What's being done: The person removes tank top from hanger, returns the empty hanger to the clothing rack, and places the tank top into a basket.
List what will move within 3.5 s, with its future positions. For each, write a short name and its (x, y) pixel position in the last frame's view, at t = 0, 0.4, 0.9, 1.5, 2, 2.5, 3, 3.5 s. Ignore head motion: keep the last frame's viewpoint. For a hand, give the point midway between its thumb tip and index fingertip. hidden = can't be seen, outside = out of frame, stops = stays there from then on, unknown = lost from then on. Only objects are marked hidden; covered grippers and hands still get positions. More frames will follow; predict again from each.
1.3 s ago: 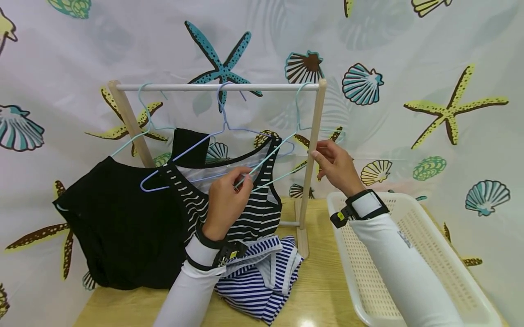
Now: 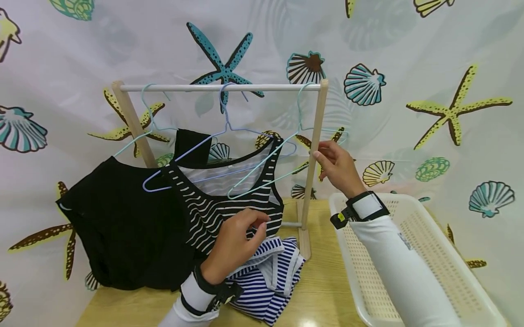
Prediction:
blue and white striped tank top: (265, 278) (264, 278) (262, 279) (264, 284) (261, 291) (261, 299) stops
left hand: (269, 220) (275, 242) (282, 258) (284, 277) (282, 286) (280, 295) stops
right hand: (314, 151) (313, 151) (313, 150) (313, 150) (312, 150) (312, 149) (314, 150) (344, 196)

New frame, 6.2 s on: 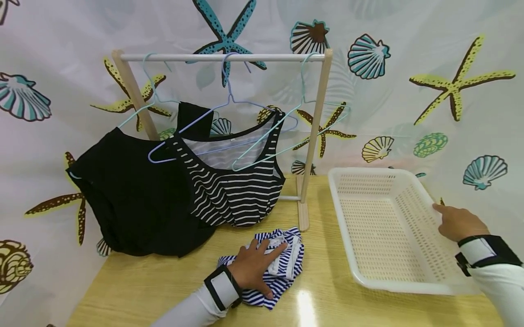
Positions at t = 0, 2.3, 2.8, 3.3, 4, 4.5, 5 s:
blue and white striped tank top: (267, 265) (379, 234) (423, 235) (430, 240) (435, 250) (429, 254) (418, 269)
left hand: (281, 264) (355, 213) (389, 217) (399, 226) (410, 238) (405, 240) (402, 238)

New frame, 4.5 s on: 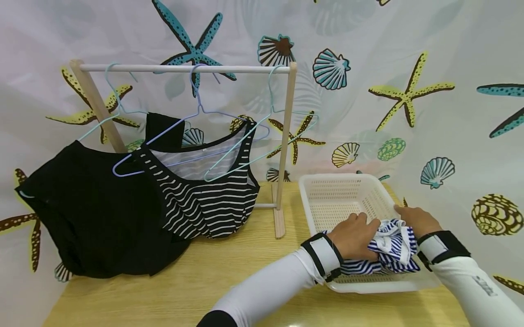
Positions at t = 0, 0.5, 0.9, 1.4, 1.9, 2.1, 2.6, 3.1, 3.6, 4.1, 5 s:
blue and white striped tank top: (383, 250) (371, 264) (346, 260) stops
left hand: (372, 238) (369, 237) (365, 234) (338, 223) (290, 214) (270, 215) (225, 212) (198, 211) (190, 208) (185, 206) (168, 186)
right hand: (391, 214) (395, 214) (395, 214) (395, 214) (371, 201) (350, 192) (313, 189) (298, 190) (296, 186) (288, 180) (282, 166)

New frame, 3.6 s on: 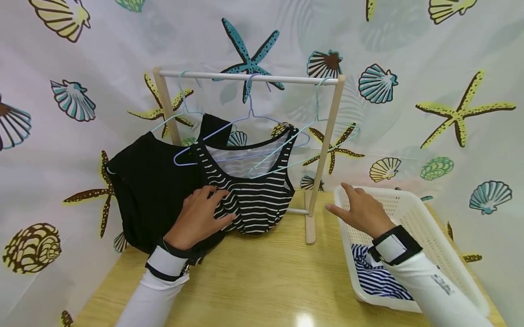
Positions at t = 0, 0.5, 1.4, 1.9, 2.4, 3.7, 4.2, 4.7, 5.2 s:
black tank top with white stripes: (247, 185) (247, 185) (247, 185) (246, 188) (246, 186) (247, 180) (245, 177) (240, 181) (226, 195)
blue wire hanger: (248, 133) (248, 133) (248, 133) (248, 134) (249, 132) (245, 123) (241, 119) (232, 130) (223, 148)
left hand: (234, 201) (230, 199) (219, 179) (210, 144) (213, 145) (211, 141) (203, 142) (188, 158) (169, 181)
right hand: (334, 193) (326, 185) (321, 172) (319, 155) (320, 151) stops

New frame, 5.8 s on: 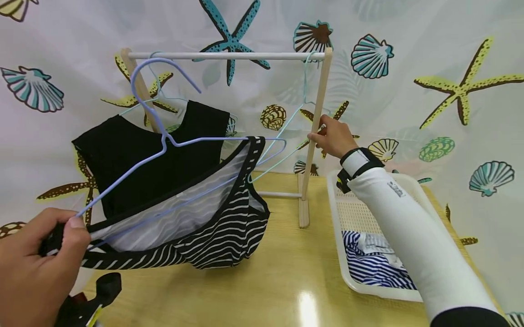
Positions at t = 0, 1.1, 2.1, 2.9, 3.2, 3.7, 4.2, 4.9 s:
black tank top with white stripes: (192, 223) (225, 247) (230, 253) (231, 247) (236, 238) (237, 240) (241, 239) (244, 241)
blue wire hanger: (174, 171) (238, 203) (246, 206) (249, 195) (252, 185) (249, 190) (252, 198) (258, 199)
left hand: (91, 217) (159, 221) (177, 220) (178, 208) (182, 201) (183, 203) (188, 206) (202, 205)
right hand: (311, 135) (311, 133) (312, 132) (321, 148) (319, 163) (317, 178) (324, 197) (333, 197)

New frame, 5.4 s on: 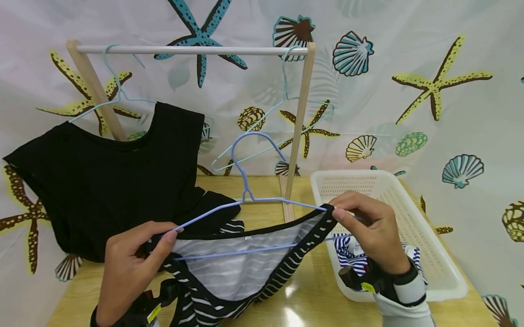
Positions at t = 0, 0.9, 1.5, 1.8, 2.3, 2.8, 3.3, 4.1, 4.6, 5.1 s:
blue wire hanger: (248, 218) (253, 221) (249, 220) (250, 220) (250, 221) (248, 220) (249, 218) (238, 220) (231, 218) (227, 217)
left hand: (183, 230) (183, 232) (181, 235) (181, 236) (180, 237) (176, 233) (177, 233) (162, 234) (151, 232) (146, 232)
right hand: (334, 211) (343, 211) (342, 209) (345, 211) (347, 210) (349, 209) (351, 209) (354, 209) (358, 211) (355, 213)

